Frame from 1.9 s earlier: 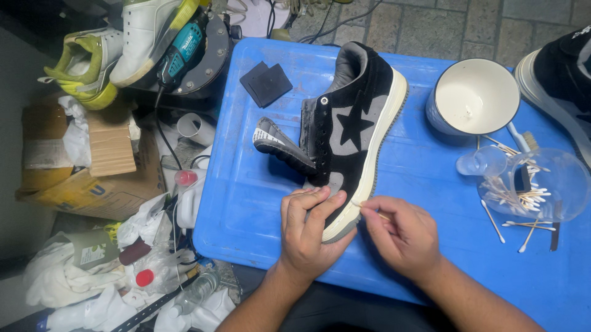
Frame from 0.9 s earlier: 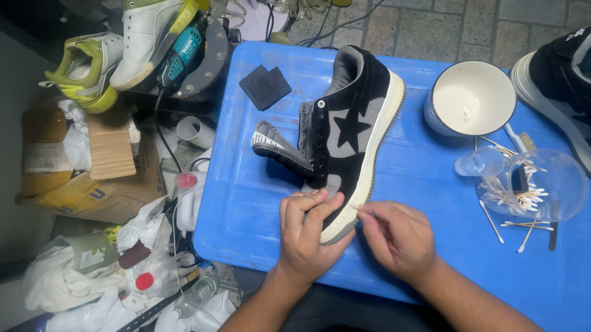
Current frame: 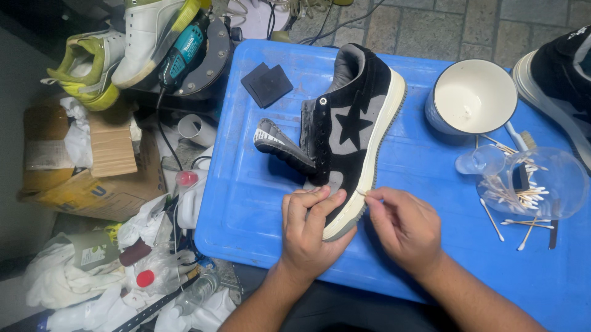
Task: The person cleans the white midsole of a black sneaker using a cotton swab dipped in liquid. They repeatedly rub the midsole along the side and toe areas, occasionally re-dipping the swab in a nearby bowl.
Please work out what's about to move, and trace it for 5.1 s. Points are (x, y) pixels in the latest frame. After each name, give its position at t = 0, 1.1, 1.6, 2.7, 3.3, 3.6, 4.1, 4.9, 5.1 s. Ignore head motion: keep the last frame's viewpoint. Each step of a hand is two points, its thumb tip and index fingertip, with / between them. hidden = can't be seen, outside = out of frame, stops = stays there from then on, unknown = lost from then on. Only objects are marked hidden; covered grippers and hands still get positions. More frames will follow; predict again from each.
black sneaker with grey star panel and white midsole: (349, 141) (347, 142) (348, 144) (347, 144) (346, 143) (346, 143) (347, 143) (334, 148) (330, 143)
cotton swab with wooden stick: (374, 198) (369, 208) (368, 208) (374, 197) (369, 209) (373, 204) (369, 204) (403, 195) (516, 162)
left hand: (351, 215)/(340, 192) (352, 216)/(339, 192) (352, 217)/(339, 193) (353, 216)/(339, 193) (354, 216)/(339, 193) (353, 216)/(339, 193) (355, 216)/(339, 192) (343, 217)/(324, 195) (341, 216)/(320, 192)
right hand: (368, 203)/(372, 196) (365, 207)/(369, 200) (366, 207)/(368, 199) (370, 203)/(373, 194) (367, 208)/(370, 199) (367, 206)/(370, 199) (366, 207)/(368, 199) (401, 194)/(407, 188) (505, 165)/(513, 161)

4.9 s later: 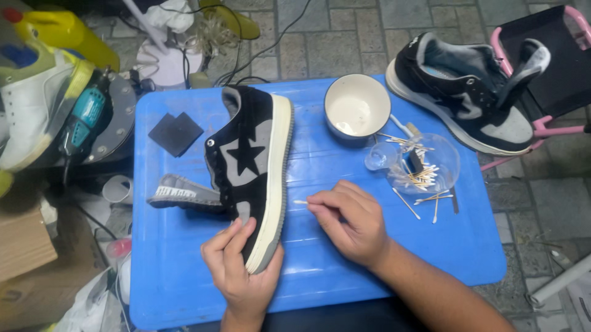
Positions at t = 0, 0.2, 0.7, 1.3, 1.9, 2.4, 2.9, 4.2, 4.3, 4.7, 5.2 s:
cotton swab with wooden stick: (314, 204) (390, 154) (381, 153) (317, 226) (307, 231) (306, 229) (301, 237) (298, 230) (297, 227) (299, 225) (299, 231)
left hand: (276, 237)/(249, 222) (273, 236)/(244, 220) (275, 238)/(250, 218) (281, 236)/(249, 213) (287, 236)/(262, 216) (290, 236)/(266, 218) stops
right hand: (313, 203)/(315, 197) (384, 158)/(388, 154) (383, 159)/(382, 154) (317, 227)/(315, 221) (306, 234)/(302, 226) (306, 228)/(300, 221) (302, 235)/(295, 229) (299, 235)/(295, 224) (298, 232)/(294, 223) (297, 231)/(294, 223) (297, 238)/(293, 229)

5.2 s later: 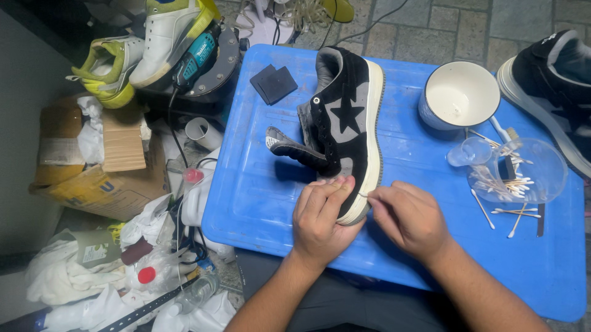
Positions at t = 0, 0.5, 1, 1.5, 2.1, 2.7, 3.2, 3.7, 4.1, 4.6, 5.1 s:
cotton swab with wooden stick: (376, 199) (375, 203) (372, 206) (370, 212) (372, 208) (377, 201) (373, 205) (369, 213) (376, 202) (374, 204) (418, 179)
right hand: (370, 206)/(372, 195) (368, 207)/(371, 200) (367, 208)/(370, 200) (367, 210)/(370, 201) (367, 208)/(369, 200) (370, 206)/(372, 199) (368, 207)/(371, 200) (367, 211)/(370, 204) (370, 206)/(371, 200) (367, 207)/(372, 202) (408, 181)/(410, 171)

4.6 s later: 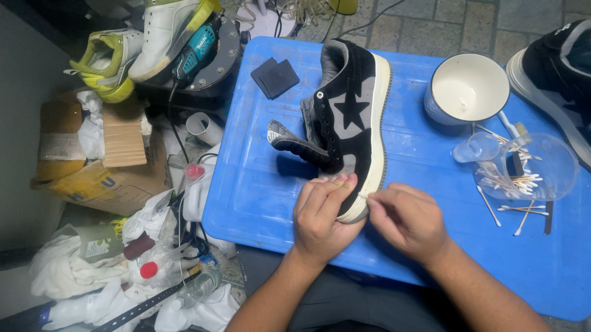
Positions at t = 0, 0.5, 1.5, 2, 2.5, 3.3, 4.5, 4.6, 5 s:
black sneaker with grey star panel and white midsole: (349, 131) (341, 133) (338, 133) (342, 132) (369, 126) (356, 119) (356, 127) stops
cotton swab with wooden stick: (376, 200) (422, 174) (520, 139) (501, 144) (470, 172) (521, 134) (387, 200) stops
left hand: (364, 200)/(354, 176) (360, 201)/(343, 173) (363, 217)/(344, 190) (363, 209)/(358, 175) (384, 210)/(380, 178) (358, 190)/(358, 165) (360, 195)/(362, 176) stops
right hand: (369, 202)/(374, 198) (412, 176)/(413, 165) (528, 146)/(534, 138) (498, 147)/(505, 136) (482, 178)/(482, 170) (523, 144)/(532, 137) (383, 202)/(384, 194) stops

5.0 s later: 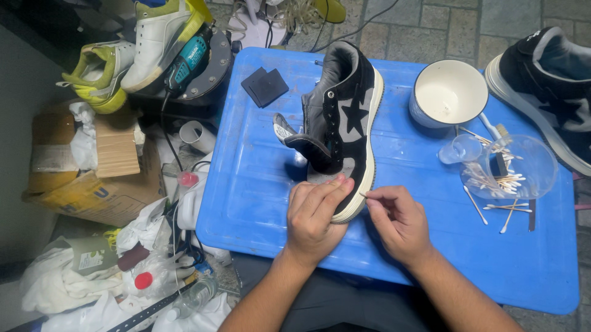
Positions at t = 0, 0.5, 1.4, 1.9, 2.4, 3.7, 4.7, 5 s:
cotton swab with wooden stick: (376, 199) (373, 203) (372, 203) (373, 202) (372, 200) (365, 212) (368, 206) (369, 205)

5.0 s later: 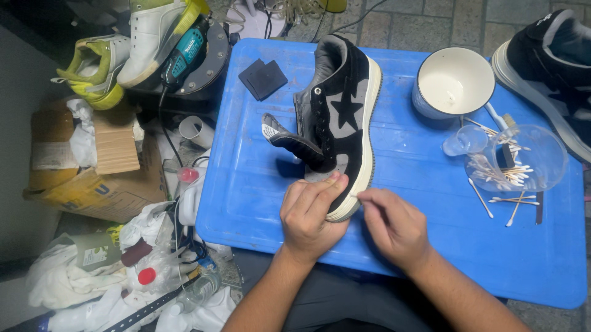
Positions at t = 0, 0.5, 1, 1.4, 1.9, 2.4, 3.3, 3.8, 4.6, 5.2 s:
cotton swab with wooden stick: (368, 201) (375, 195) (370, 191) (363, 203) (361, 203) (363, 203) (368, 194) (368, 192) (369, 188) (362, 202)

